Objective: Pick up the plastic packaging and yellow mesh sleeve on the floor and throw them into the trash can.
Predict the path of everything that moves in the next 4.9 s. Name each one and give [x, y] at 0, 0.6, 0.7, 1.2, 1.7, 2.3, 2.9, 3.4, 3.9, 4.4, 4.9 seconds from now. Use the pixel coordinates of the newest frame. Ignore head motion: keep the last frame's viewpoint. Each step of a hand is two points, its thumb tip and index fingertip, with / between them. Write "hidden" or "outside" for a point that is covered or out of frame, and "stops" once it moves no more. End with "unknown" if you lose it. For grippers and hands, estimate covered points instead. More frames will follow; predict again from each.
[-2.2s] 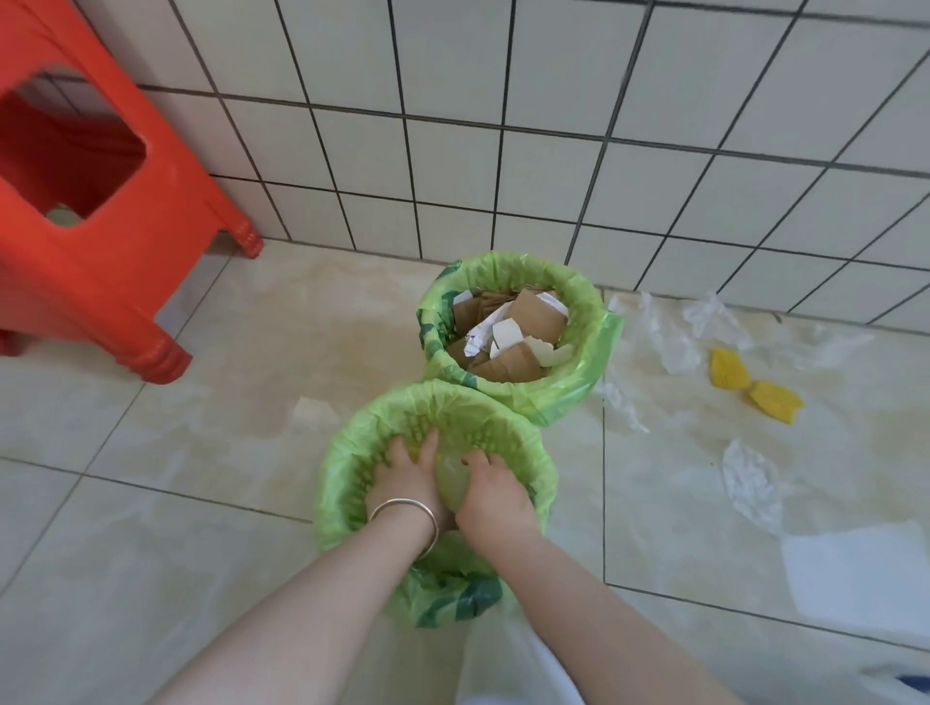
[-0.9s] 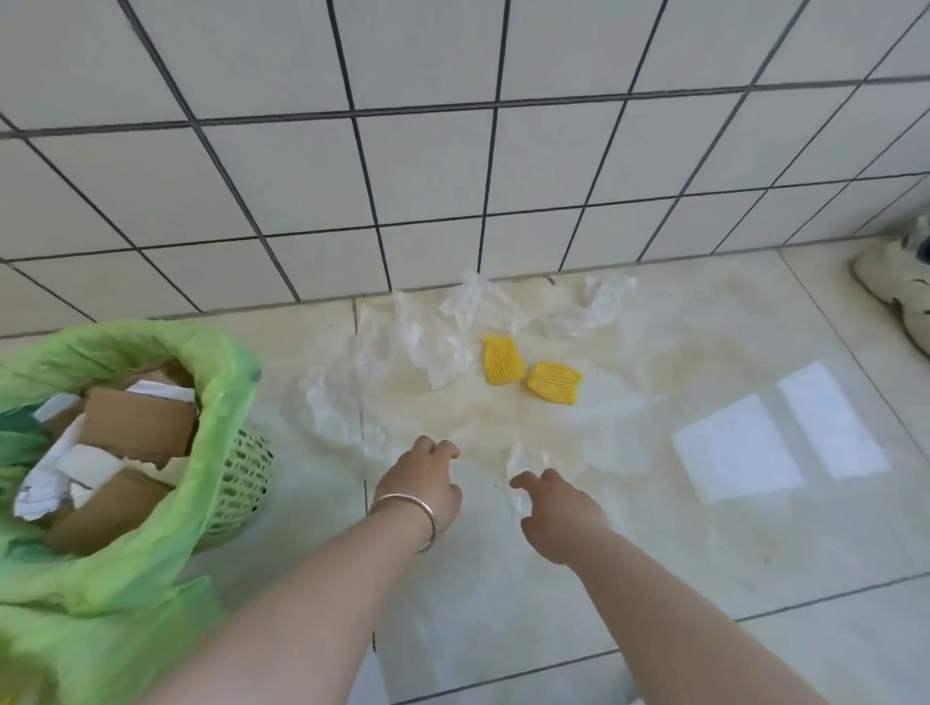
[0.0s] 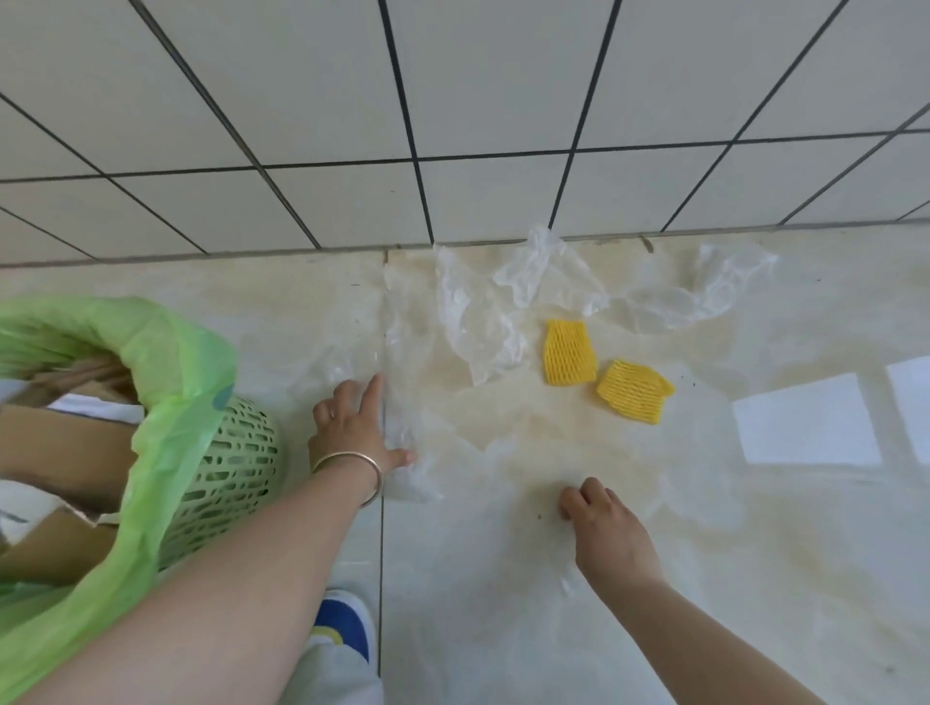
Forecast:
clear plastic wrapper: [363, 410] [467, 471] [476, 437] [503, 355] [534, 346] [550, 381] hidden hidden [476, 313] [386, 293] hidden
clear plastic wrapper: [573, 531] [580, 468] [593, 445] [597, 438] [608, 431] [565, 427] hidden hidden hidden hidden hidden
crumpled clear plastic packaging: [478, 323] [478, 323] [478, 323] [478, 323] [478, 323] [552, 358] [603, 313] [581, 348] [489, 322] [407, 297] [441, 354]
clear plastic wrapper: [549, 272] [549, 272] [549, 272] [549, 272] [549, 272] [549, 272] [594, 270] [555, 331] hidden hidden hidden
clear plastic wrapper: [703, 288] [703, 288] [703, 288] [703, 288] [703, 288] [703, 288] [703, 288] [641, 322] [544, 294] hidden hidden
clear plastic wrapper: [410, 320] [410, 320] [410, 320] [410, 320] [410, 320] [410, 320] [410, 320] [410, 320] [410, 320] [399, 276] hidden
yellow mesh sleeve: [570, 352] [570, 352] [570, 352] [570, 352] [588, 336] [578, 385] [619, 309] [597, 345] [512, 317] [431, 284] [456, 316]
yellow mesh sleeve: [634, 391] [634, 391] [634, 391] [620, 378] [578, 367] [561, 401] hidden hidden hidden [444, 302] hidden
left hand: [415, 450]/[376, 373] [470, 463]/[439, 471] [473, 422]/[444, 440] [500, 352]/[478, 364] [527, 346]/[523, 350] [529, 414]/[529, 400] [613, 328]/[599, 229] [573, 343]/[567, 334] [489, 329]/[486, 311] [415, 303]/[393, 297] [425, 297]/[450, 338]
right hand: [596, 522]/[566, 501] [594, 460]/[577, 445] [606, 426]/[600, 429] [602, 395]/[601, 397] [591, 388]/[588, 314] [591, 395]/[582, 360] [620, 319]/[635, 300] [612, 362]/[610, 344] [506, 329]/[506, 333] [420, 302]/[452, 273] [440, 330]/[435, 347]

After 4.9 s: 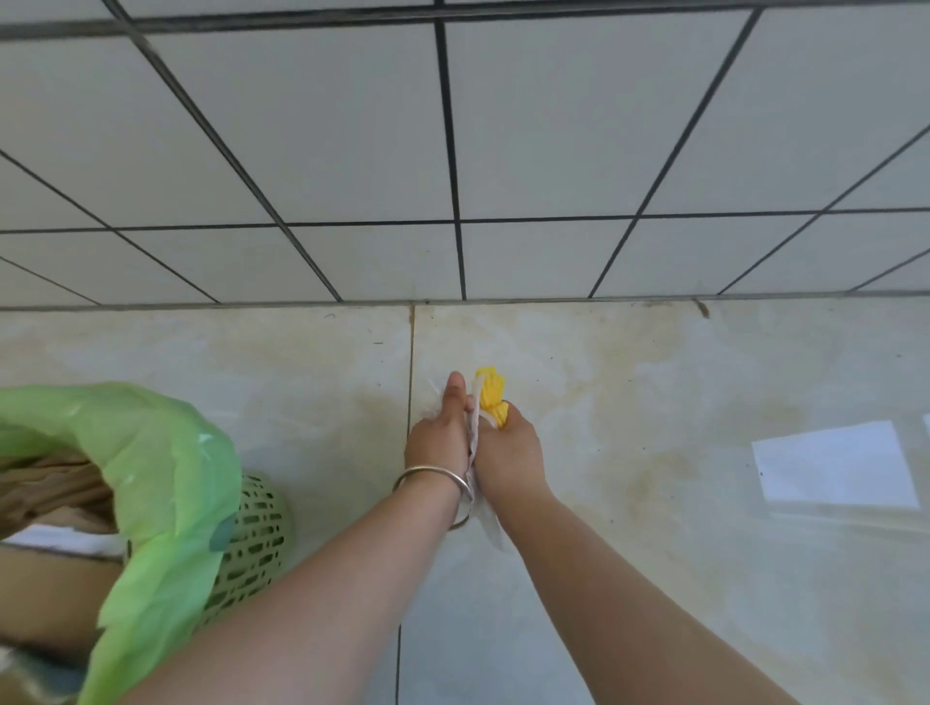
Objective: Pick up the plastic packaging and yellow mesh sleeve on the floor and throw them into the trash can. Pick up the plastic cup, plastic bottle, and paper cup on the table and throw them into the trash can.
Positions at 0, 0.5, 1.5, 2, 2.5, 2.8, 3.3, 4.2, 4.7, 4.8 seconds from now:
crumpled clear plastic packaging: [474, 433] [499, 550] outside outside outside hidden hidden hidden [193, 655] [193, 655]
yellow mesh sleeve: [491, 390] [528, 495] outside hidden outside outside hidden hidden outside outside
left hand: [458, 369]/[485, 416] [433, 510]/[449, 502] unknown
right hand: [474, 406]/[468, 425] [492, 524]/[481, 594] unknown

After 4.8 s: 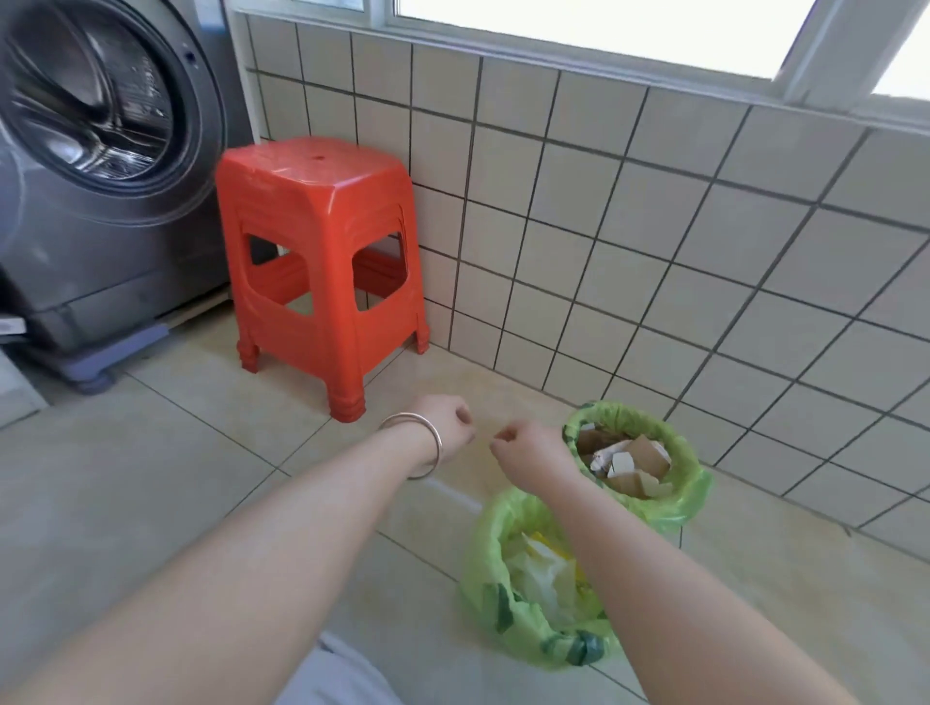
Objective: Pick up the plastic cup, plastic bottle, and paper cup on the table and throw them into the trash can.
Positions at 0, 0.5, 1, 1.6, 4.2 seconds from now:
left hand: [470, 426]/[471, 422] [392, 355]/[392, 345] [329, 287]/[334, 283] outside outside
right hand: [498, 441]/[491, 446] [403, 356]/[404, 360] [336, 297]/[332, 297] outside outside

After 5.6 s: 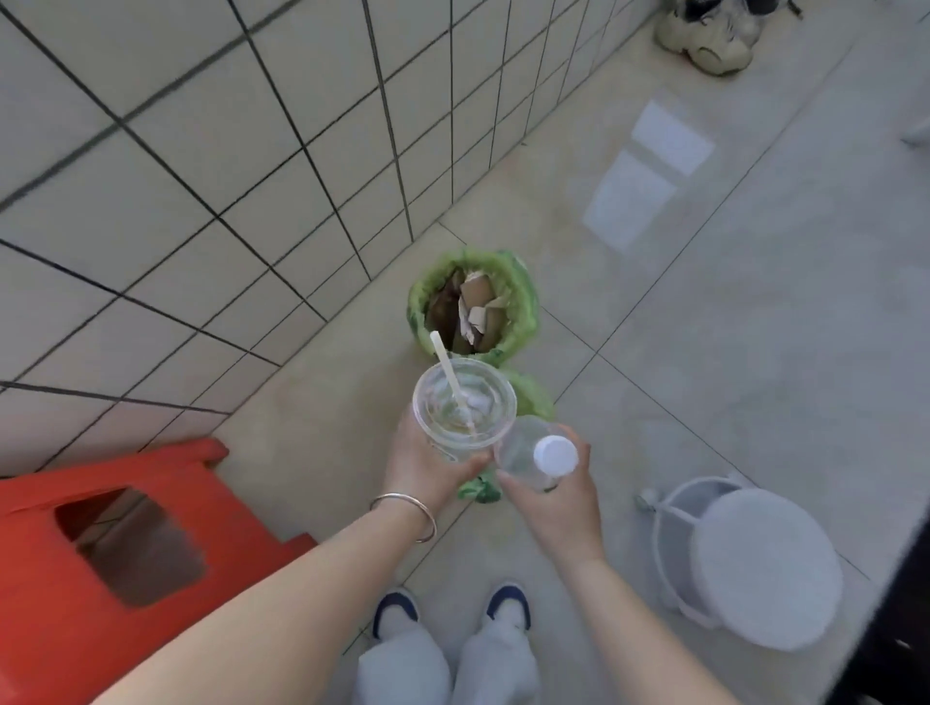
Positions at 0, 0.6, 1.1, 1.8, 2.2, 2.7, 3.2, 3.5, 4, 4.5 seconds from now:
clear plastic cup with straw: [464, 408] [471, 439] stops
clear plastic bottle with white cap: [535, 452] [515, 417] stops
left hand: [503, 453]/[475, 388] [480, 472]/[423, 427] [220, 472]/[200, 428] unknown
right hand: [492, 477]/[543, 429] [518, 485]/[535, 462] [312, 485]/[336, 458] unknown

